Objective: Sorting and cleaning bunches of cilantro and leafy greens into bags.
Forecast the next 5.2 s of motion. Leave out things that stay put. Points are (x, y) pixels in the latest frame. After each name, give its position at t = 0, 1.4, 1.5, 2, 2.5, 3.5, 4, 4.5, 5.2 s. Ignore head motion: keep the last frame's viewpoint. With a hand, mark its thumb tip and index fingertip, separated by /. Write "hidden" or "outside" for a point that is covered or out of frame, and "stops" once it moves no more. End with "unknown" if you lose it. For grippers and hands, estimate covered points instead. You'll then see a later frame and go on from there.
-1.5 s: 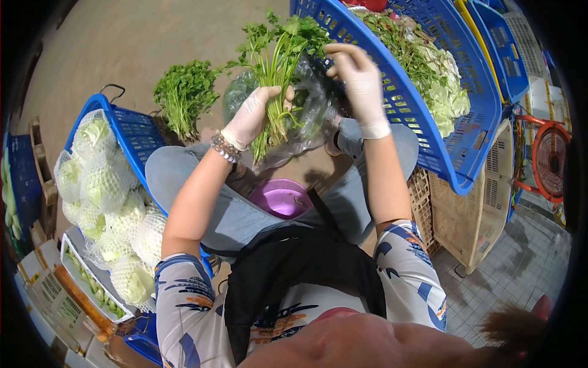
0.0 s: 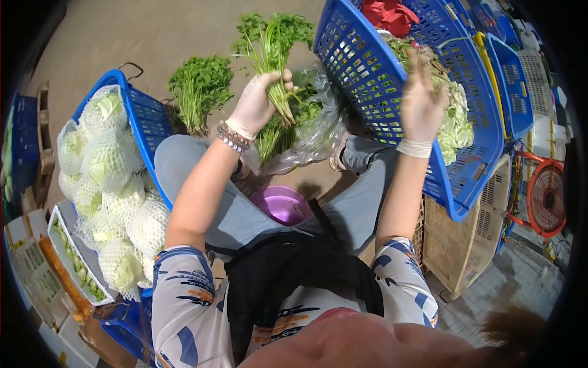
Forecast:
cilantro bunch: (273, 60) (310, 68) (296, 73) (281, 74) (307, 84) (289, 77) (339, 101) (351, 107) (286, 57)
left hand: (274, 73)/(285, 75) (301, 85)/(317, 99) (307, 85)/(326, 97) (298, 94)/(302, 107) (321, 108)/(320, 108) (297, 92)/(299, 104) (328, 143)/(321, 148) (317, 134)/(310, 120) (266, 77)/(254, 65)
right hand: (440, 80)/(421, 58) (321, 101)/(317, 115) (313, 108)/(311, 125) (322, 95)/(320, 93) (332, 82)/(331, 83) (409, 82)/(404, 76) (388, 74)/(340, 61) (398, 79)/(359, 58) (384, 75)/(355, 68)

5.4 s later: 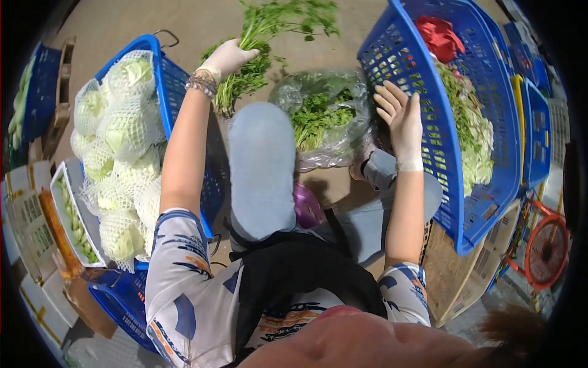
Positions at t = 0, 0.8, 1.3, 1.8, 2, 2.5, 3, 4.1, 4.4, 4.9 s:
cilantro bunch: (262, 28) (236, 71) (231, 70) stops
cilantro bunch: hidden hidden hidden hidden (312, 122) (309, 123) (308, 124) (359, 79) (366, 79) (342, 91)
left hand: (256, 53)/(242, 50) (229, 89)/(220, 89) (218, 97)/(216, 95) (226, 86)/(218, 85) (260, 73)/(255, 74) (300, 147)/(281, 139) (286, 132)/(281, 133) (346, 85)/(350, 84) (351, 93)/(357, 94) (346, 80)/(363, 93)
right hand: (415, 93)/(383, 84) (376, 85)/(350, 96) (369, 86)/(346, 99) (366, 107)/(355, 106) (371, 111)/(364, 107) (375, 120)/(370, 115) (362, 109)/(359, 103) (361, 109)/(356, 100) (350, 114)/(351, 96) (353, 118)/(342, 114)

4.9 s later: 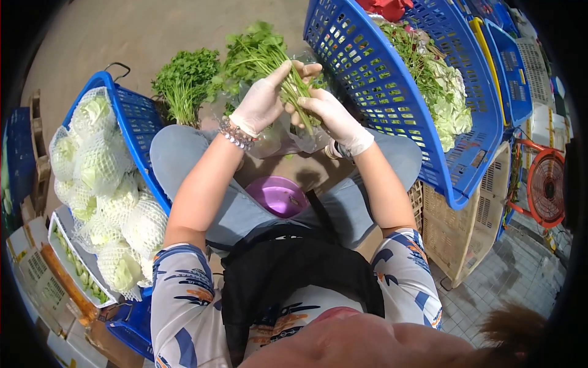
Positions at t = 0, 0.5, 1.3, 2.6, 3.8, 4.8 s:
cilantro bunch: (271, 70) (266, 64) (262, 65) (249, 64) (252, 70) (286, 71)
left hand: (285, 61)/(305, 68) (289, 67)/(303, 68) (284, 68)/(287, 66) (271, 64)/(273, 64) (274, 70)/(276, 71) (307, 100)/(306, 100)
right hand: (301, 96)/(291, 95) (296, 94)/(302, 91) (320, 81)/(305, 86) (411, 68)/(399, 64) (430, 65)/(449, 53) (294, 91)/(297, 89)

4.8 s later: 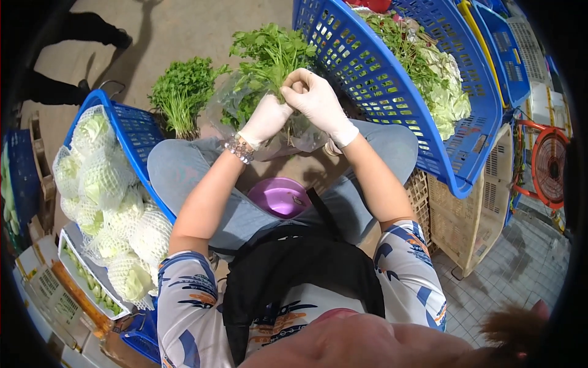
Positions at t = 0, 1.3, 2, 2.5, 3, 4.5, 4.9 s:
cilantro bunch: (274, 74) (265, 70) (272, 68) (274, 66) (240, 64) (257, 70) (265, 69)
left hand: (299, 100)/(300, 100) (277, 75)/(285, 74) (295, 92)/(301, 93) (301, 87)/(301, 73) (250, 63)/(257, 63) (279, 81)/(286, 77) (276, 75)/(287, 69)
right hand: (285, 92)/(288, 90) (290, 97)/(301, 90) (279, 93)/(286, 83) (291, 79)/(291, 74) (301, 76)/(295, 81) (344, 55)/(331, 69) (423, 49)/(383, 26)

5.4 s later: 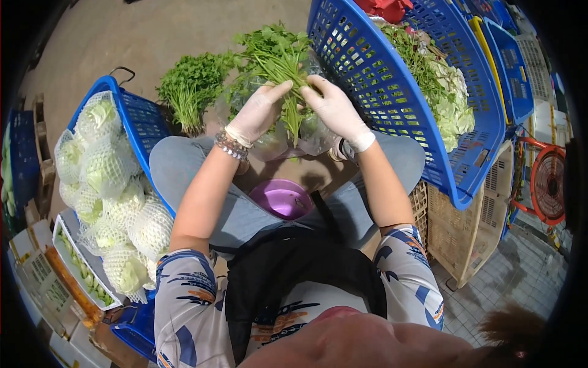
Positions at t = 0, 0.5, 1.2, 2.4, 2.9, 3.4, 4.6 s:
cilantro bunch: (278, 72) (278, 67) (263, 73) (245, 76) (250, 72) (256, 66) (241, 85)
left hand: (287, 81)/(300, 76) (285, 91)/(295, 74) (254, 79)/(275, 66) (250, 70)/(260, 65) (254, 70)/(263, 61) (265, 67)/(272, 59) (240, 63)/(254, 71)
right hand: (302, 91)/(303, 83) (329, 63)/(315, 66) (285, 89)/(285, 87) (292, 121)/(290, 123) (388, 63)/(391, 47) (287, 107)/(293, 80) (286, 100)/(285, 94)

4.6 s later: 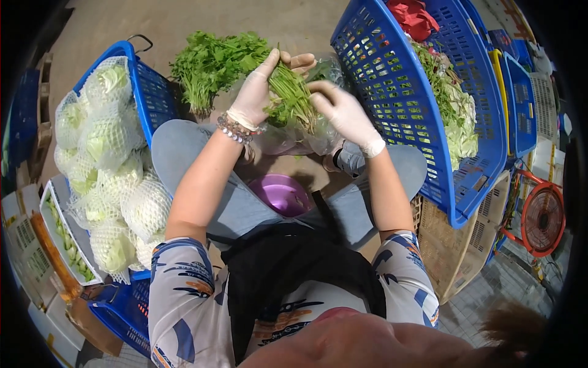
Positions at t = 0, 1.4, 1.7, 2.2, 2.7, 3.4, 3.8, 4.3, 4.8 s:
cilantro bunch: (271, 74) (264, 74) (263, 73) (262, 73) (257, 73) (270, 76) (270, 77) (264, 78) (245, 81)
left hand: (274, 51)/(287, 62) (260, 52)/(276, 60) (259, 52)/(275, 60) (258, 53)/(276, 60) (252, 50)/(268, 57) (272, 58)/(289, 69) (270, 55)/(287, 65) (264, 55)/(282, 63) (243, 55)/(256, 65)
right hand: (314, 96)/(311, 91) (303, 94)/(300, 86) (295, 95)/(294, 88) (294, 94)/(295, 89) (310, 84)/(307, 87) (300, 94)/(298, 84) (307, 84)/(308, 84) (309, 79)/(306, 81) (329, 98)/(331, 102)

